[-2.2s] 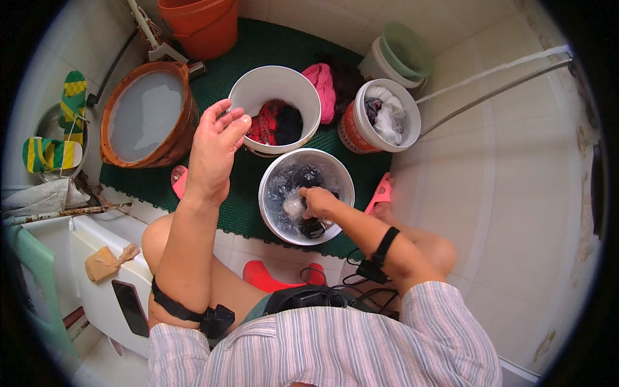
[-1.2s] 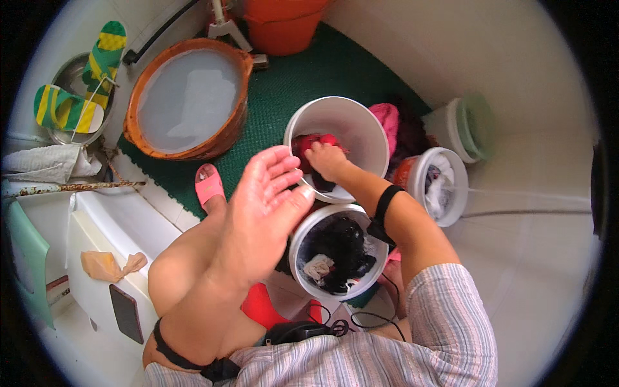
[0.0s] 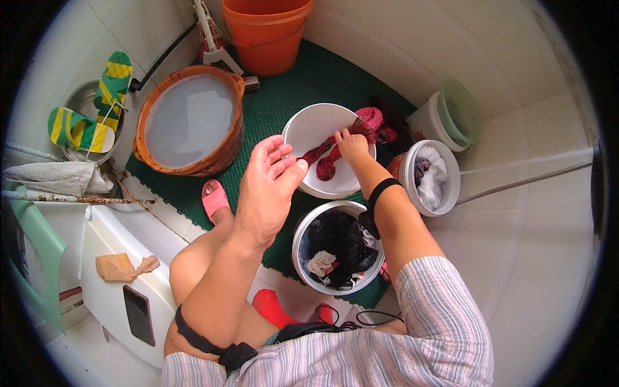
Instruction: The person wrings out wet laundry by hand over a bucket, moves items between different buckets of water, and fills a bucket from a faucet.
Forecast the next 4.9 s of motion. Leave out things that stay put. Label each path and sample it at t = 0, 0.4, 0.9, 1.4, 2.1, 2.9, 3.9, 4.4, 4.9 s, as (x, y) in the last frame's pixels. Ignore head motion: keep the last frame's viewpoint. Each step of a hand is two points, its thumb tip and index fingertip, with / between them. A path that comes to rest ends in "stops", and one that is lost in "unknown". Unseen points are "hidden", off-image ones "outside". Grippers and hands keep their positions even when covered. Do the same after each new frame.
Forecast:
white bucket with red and black label: (327, 150) (327, 150) (327, 150) (377, 126) (504, 163) (496, 162) (496, 179) (482, 168) (502, 152)
red patterned garment: (334, 153) (352, 125) (378, 184) stops
left hand: (295, 159)/(276, 138) (295, 150)/(275, 129) (296, 147)/(277, 127) (289, 136)/(272, 118) (317, 116)/(299, 99) (348, 124)/(339, 113) (439, 40)/(422, 51) (430, 39)/(425, 47) (416, 80)/(418, 82)
right hand: (334, 145)/(333, 138) (371, 121)/(369, 113) (369, 152)/(372, 153) (400, 135)/(390, 138) (516, 166)/(507, 166) (508, 167)/(499, 164) (469, 155)/(453, 154) (455, 136)/(440, 138) (453, 130)/(440, 127)

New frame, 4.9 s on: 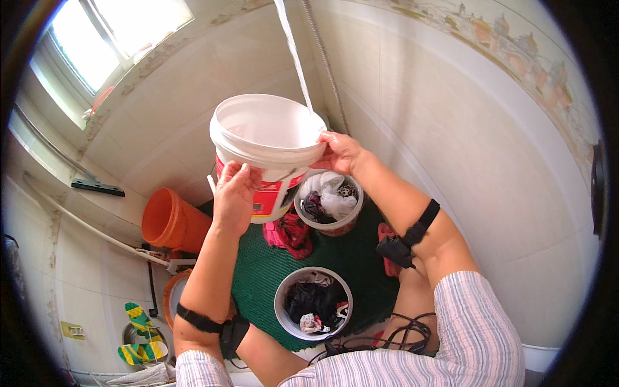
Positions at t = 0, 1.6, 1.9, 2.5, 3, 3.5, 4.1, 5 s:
white bucket with red and black label: (268, 155) (274, 163) (275, 158) (271, 153) (269, 172) (241, 224) (251, 242) (256, 243)
left hand: (233, 167)/(237, 164) (230, 142)/(231, 151) (236, 133)/(231, 144) (220, 134)/(214, 140) (234, 174)/(217, 176) (226, 252)/(207, 242) (260, 283)/(235, 269) (272, 286)/(252, 277)
right hand: (307, 135)/(304, 142) (315, 148)/(315, 153) (321, 159)/(315, 156) (316, 121)/(315, 125) (303, 179)/(301, 171) (299, 206)/(291, 186) (315, 224)/(304, 203) (333, 232)/(328, 212)

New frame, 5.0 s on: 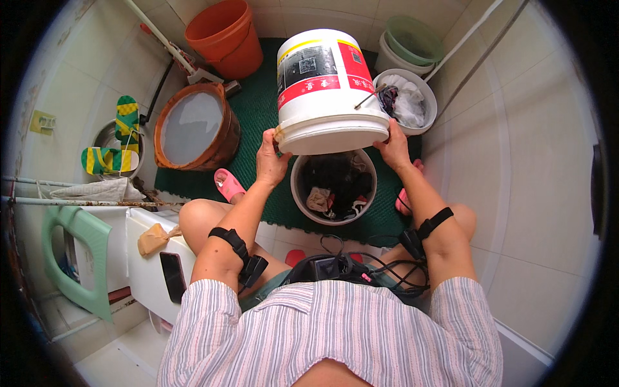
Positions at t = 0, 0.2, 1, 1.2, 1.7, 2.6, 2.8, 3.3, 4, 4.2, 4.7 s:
white bucket with red and black label: (329, 94) (330, 95) (329, 97) (329, 94) (294, 81) (291, 96) stops
white bucket of dark laundry: (334, 185) (334, 185) (334, 185) (334, 185) (334, 185) (334, 185) (338, 181) (274, 171) (261, 165) stops
left hand: (281, 152)/(271, 132) (281, 153)/(271, 133) (283, 155)/(274, 140) (281, 150)/(271, 130) (237, 99)/(222, 101) (234, 90)/(229, 91) (219, 89)/(219, 90) (195, 107)/(197, 105) (199, 124)/(199, 120) (197, 132)/(198, 126) (210, 127)/(210, 122)
right hand: (367, 141)/(376, 122) (369, 143)/(376, 126) (370, 143)/(375, 129) (368, 137)/(375, 121) (325, 108)/(324, 109) (377, 149)/(380, 157) (383, 172)/(374, 183) (313, 178)/(308, 179) (381, 120)/(385, 111) (375, 120)/(377, 124) (387, 123)/(392, 114)

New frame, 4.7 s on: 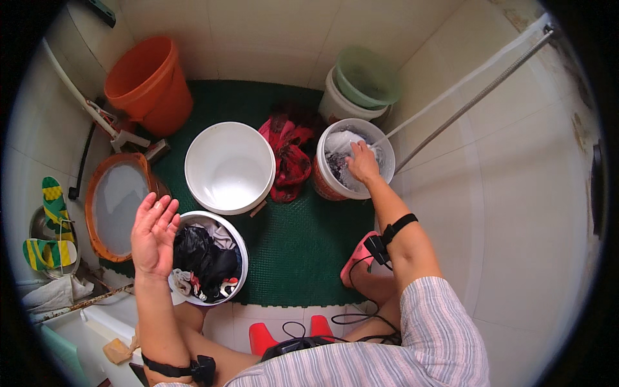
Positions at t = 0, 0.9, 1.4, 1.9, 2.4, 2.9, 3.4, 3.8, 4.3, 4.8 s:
orange-labelled bucket of light laundry: (353, 160) (353, 160) (359, 156) (343, 187) (307, 233) (297, 256) stops
small dark and grey patterned garment: (338, 164) (338, 164) (338, 164) (338, 164) (338, 164) (277, 252) (282, 257) (313, 227) (293, 251) (283, 263)
left hand: (144, 204)/(145, 193) (170, 185)/(164, 177) (173, 181)/(169, 174) (176, 170)/(170, 164) (182, 160)/(186, 159) (211, 210)/(204, 203) (256, 201)/(245, 191) (291, 224)/(286, 210) (288, 228)/(284, 219) (286, 238)/(274, 238)

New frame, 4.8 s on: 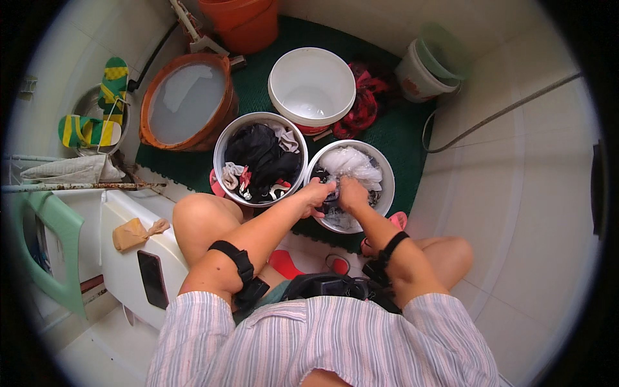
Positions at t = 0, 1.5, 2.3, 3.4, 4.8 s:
small dark and grey patterned garment: (330, 193) (333, 192) (360, 185) (363, 182) (347, 158)
left hand: (330, 182)/(316, 181) (323, 170)/(318, 189) (339, 158)/(358, 177) (356, 171)/(362, 177) (362, 170)/(343, 159)
right hand: (331, 192)/(333, 182) (337, 192)/(335, 186) (376, 160)/(352, 161) (400, 163)/(360, 143) (342, 115)/(345, 124)

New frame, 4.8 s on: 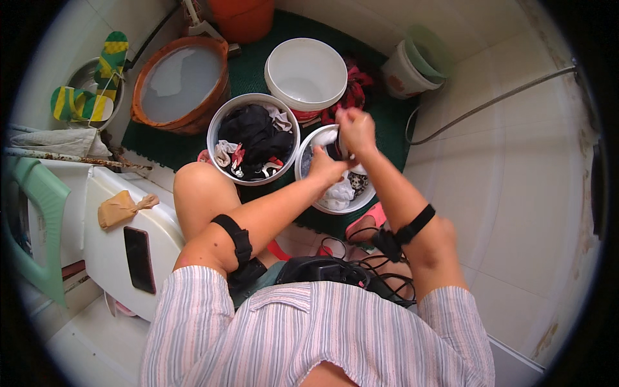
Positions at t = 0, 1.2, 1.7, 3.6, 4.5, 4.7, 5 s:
small dark and grey patterned garment: (337, 147) (293, 84) stops
white garment: (337, 190) (339, 165) (399, 146) (376, 135) (345, 170) (330, 168) (351, 171)
left hand: (347, 162)/(328, 153) (312, 154)/(312, 143) (372, 171)/(361, 110) (331, 165)/(328, 125) (337, 153)/(342, 162) (346, 173)/(339, 170) (351, 189)/(336, 159)
right hand: (331, 109)/(333, 118) (349, 181)/(341, 172) (425, 125)/(415, 114) (408, 131)/(411, 115) (349, 167)/(353, 148) (329, 184)/(333, 156) (318, 184)/(320, 165)

